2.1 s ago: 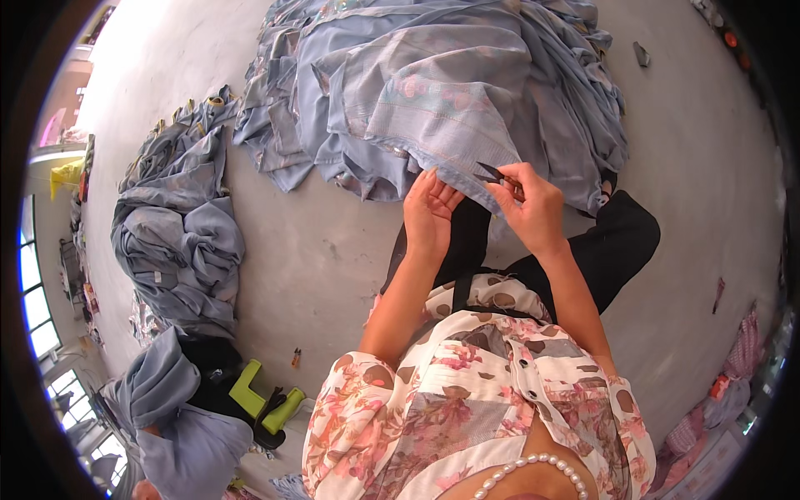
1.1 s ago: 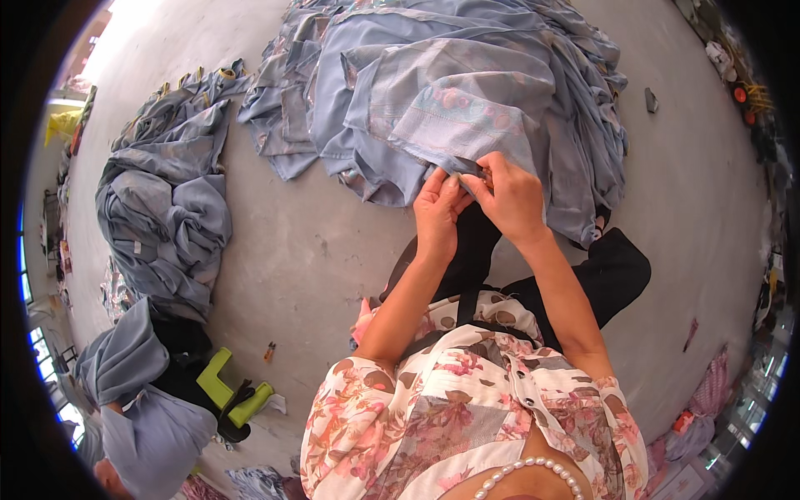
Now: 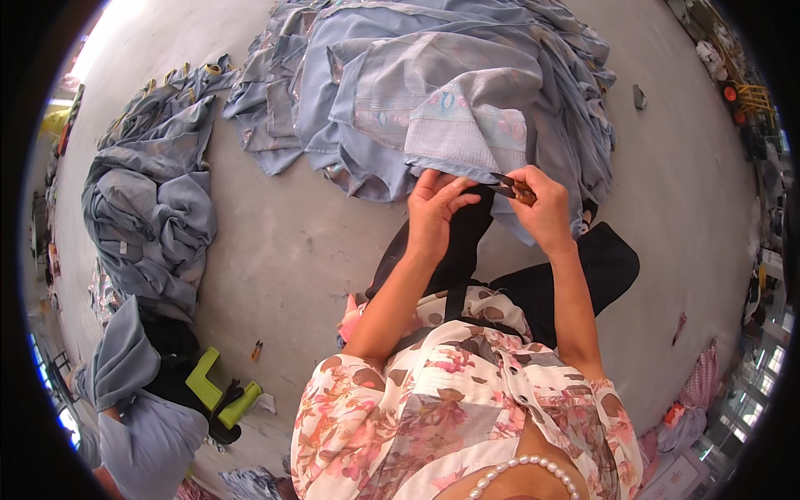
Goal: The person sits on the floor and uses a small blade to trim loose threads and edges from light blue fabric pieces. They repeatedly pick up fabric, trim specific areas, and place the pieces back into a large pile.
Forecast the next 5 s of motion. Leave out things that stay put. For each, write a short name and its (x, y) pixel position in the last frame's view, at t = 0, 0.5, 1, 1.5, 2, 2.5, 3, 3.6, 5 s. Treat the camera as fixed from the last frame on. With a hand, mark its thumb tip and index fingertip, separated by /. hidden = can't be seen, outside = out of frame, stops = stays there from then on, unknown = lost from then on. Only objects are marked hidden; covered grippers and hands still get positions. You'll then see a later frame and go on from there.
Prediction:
small black thread snips: (510, 186) (513, 176) (499, 172) (504, 171) (506, 170) (522, 166) (497, 166) (516, 141) (547, 188)
left hand: (458, 181)/(455, 164) (454, 169)/(461, 157) (462, 172)/(471, 159) (466, 173)/(473, 160) (481, 185)/(481, 166) (483, 182)/(481, 161) (490, 200)/(493, 178) (442, 162)/(460, 158) (482, 187)/(491, 198)
right hand: (510, 193)/(512, 180) (503, 183)/(518, 169) (488, 178)/(505, 168) (493, 178)/(508, 167) (494, 179)/(509, 163) (505, 176)/(522, 155) (482, 172)/(487, 167) (504, 138)/(502, 139) (535, 185)/(539, 183)

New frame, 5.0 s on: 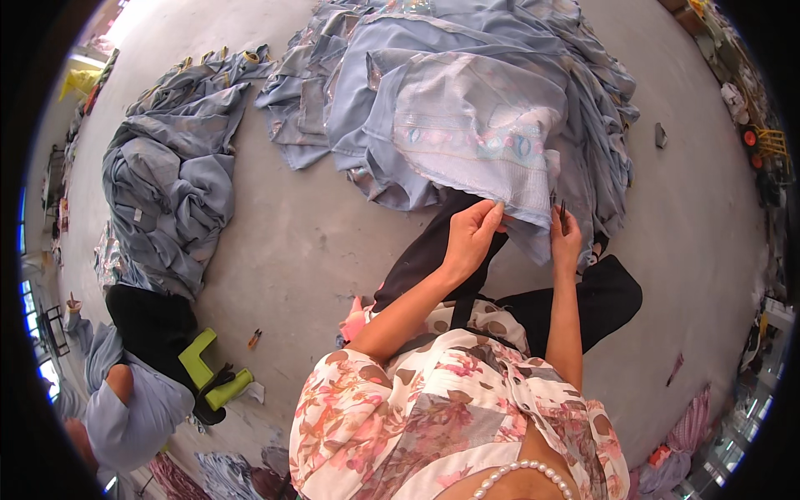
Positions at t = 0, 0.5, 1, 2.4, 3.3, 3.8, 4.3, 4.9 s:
small black thread snips: (561, 215) (568, 238) (585, 220) (492, 168) (510, 168) (503, 168) (597, 169) (622, 247)
light blue patterned fabric piece: (481, 137) (479, 145) (486, 144) (482, 120) (488, 118) (487, 117) (479, 131) (422, 94)
left hand: (500, 206)/(507, 218) (411, 168)/(423, 172) (397, 142)/(389, 137) (474, 188)/(473, 166) (480, 189)/(480, 166) (479, 187)/(482, 158) (456, 162)/(436, 137) (307, 46)/(305, 39)
right hand: (550, 211)/(554, 209) (563, 218)/(566, 224) (579, 215)/(579, 214) (485, 178)/(503, 165) (479, 186)/(493, 143) (497, 179)/(510, 158) (593, 170)/(596, 160) (626, 244)/(621, 244)

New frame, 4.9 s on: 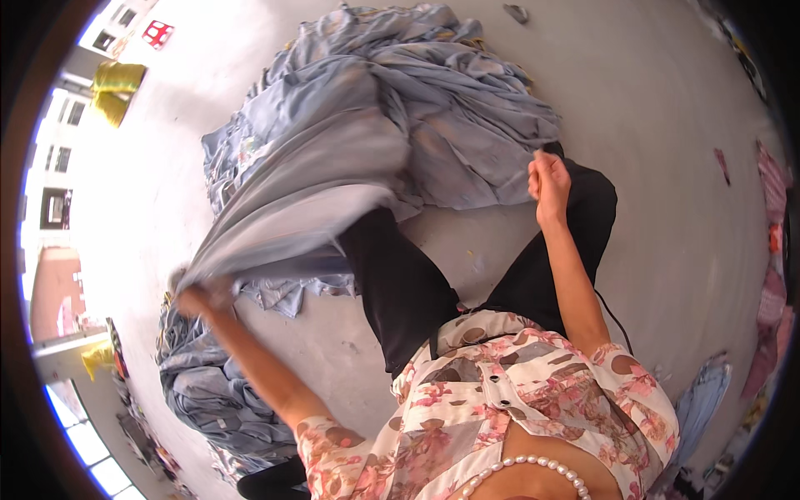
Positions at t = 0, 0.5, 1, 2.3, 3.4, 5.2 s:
small black thread snips: (539, 159) (530, 174) (529, 168) (552, 164) (520, 209) (361, 205)
light blue patterned fabric piece: (312, 194) (320, 171) (320, 171) (320, 171) (320, 171) hidden
light blue patterned fabric piece: (469, 156) (464, 162) (457, 160) (480, 180) (416, 198) (356, 217)
left hand: (208, 252)/(204, 247) (278, 292)/(263, 290) (434, 218)/(426, 217) (448, 191)/(429, 179) (352, 181)/(370, 169) (349, 273)/(328, 243)
right hand: (538, 154)/(536, 158) (524, 178)/(534, 168) (524, 168)/(529, 164) (542, 164)/(550, 166) (502, 206)/(494, 204) (371, 210)/(359, 205)

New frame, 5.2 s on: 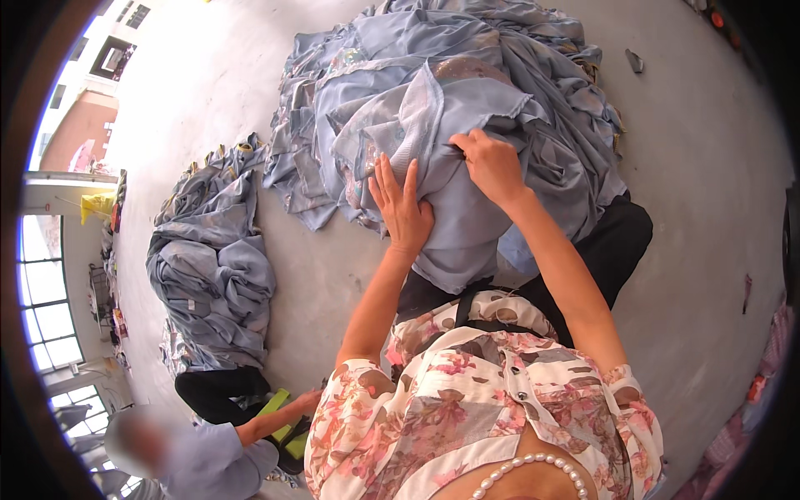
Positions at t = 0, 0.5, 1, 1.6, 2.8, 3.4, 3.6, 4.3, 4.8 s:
small black thread snips: (460, 144) (482, 130) (472, 117) (460, 115) (441, 144) (444, 174) (430, 178) (446, 168) (445, 165)
light blue patterned fabric piece: (444, 156) (443, 163) (447, 157) (441, 163) (429, 168) (424, 164) stops
left hand: (416, 200)/(414, 162) (402, 192)/(413, 181) (444, 190)/(439, 180) (408, 161)/(415, 165) (390, 174)/(405, 172) (392, 178)/(407, 168) (396, 177)/(409, 171) (399, 166)/(411, 169) (397, 166)/(412, 165)
right hand: (466, 153)/(458, 143) (480, 135)/(478, 128) (468, 124)/(471, 121) (456, 122)/(459, 119) (421, 156)/(426, 153) (432, 186)/(443, 169) (424, 188)/(434, 169) (423, 183)/(429, 147) (442, 175)/(450, 155)

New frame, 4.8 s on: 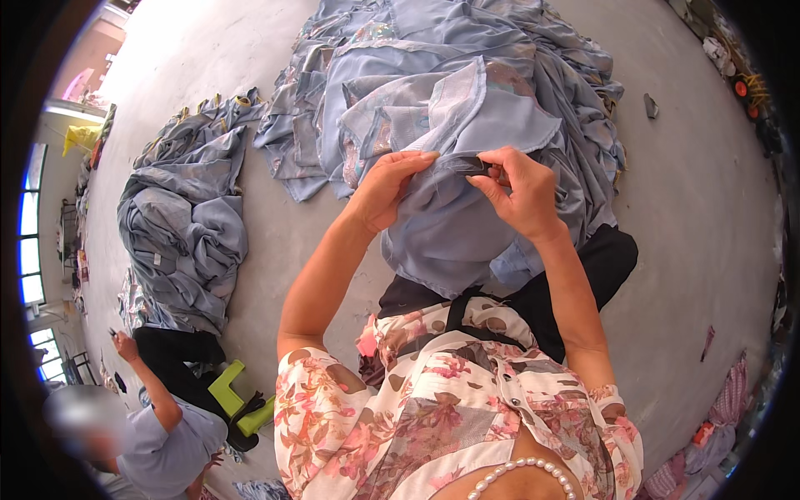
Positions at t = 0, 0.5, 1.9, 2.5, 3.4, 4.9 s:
small black thread snips: (479, 167) (477, 166) (486, 195) (461, 187) (439, 204) (546, 166)
light blue patterned fabric piece: (456, 156) (455, 155) (457, 154) (452, 161) (444, 163) (468, 173)
left hand: (427, 156)/(442, 158) (426, 157)/(442, 160) (420, 142)/(449, 163) (411, 135)/(445, 150) (415, 133)/(449, 151) (415, 225)/(419, 207)
right hand: (472, 177)/(486, 159) (470, 178)/(482, 160) (452, 207)/(461, 198) (456, 203)/(465, 177) (435, 219)/(445, 195) (532, 160)/(534, 164)

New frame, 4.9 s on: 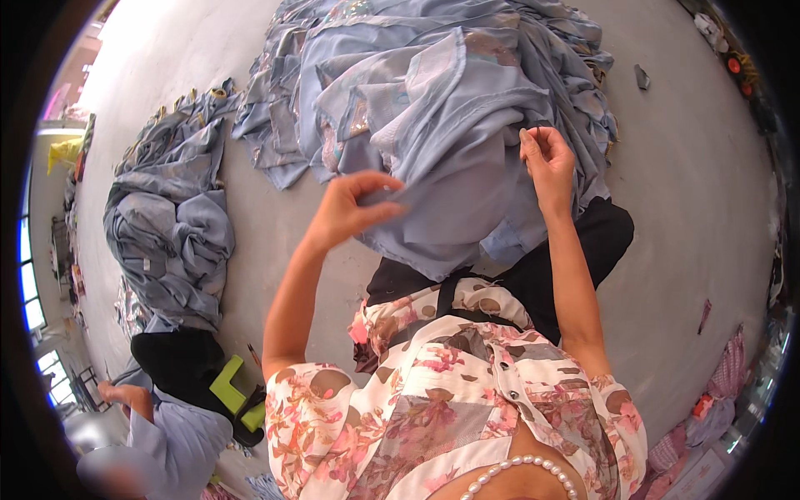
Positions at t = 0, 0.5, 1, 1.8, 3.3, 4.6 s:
small black thread snips: (535, 140) (464, 83) (589, 156) (451, 251) (481, 195) (467, 176)
light blue patterned fabric piece: (450, 150) (432, 133) (471, 117) (463, 160) (447, 161) (431, 155)
left hand: (396, 209)/(399, 189) (403, 165)/(395, 132) (356, 106)/(368, 99) (392, 200)/(415, 194) (412, 211)/(438, 203) (383, 193)/(396, 188)
right hand: (520, 134)/(522, 138) (473, 85)/(457, 71) (561, 142)/(563, 126) (454, 240)/(452, 232) (447, 201)/(453, 196) (448, 180)/(452, 170)

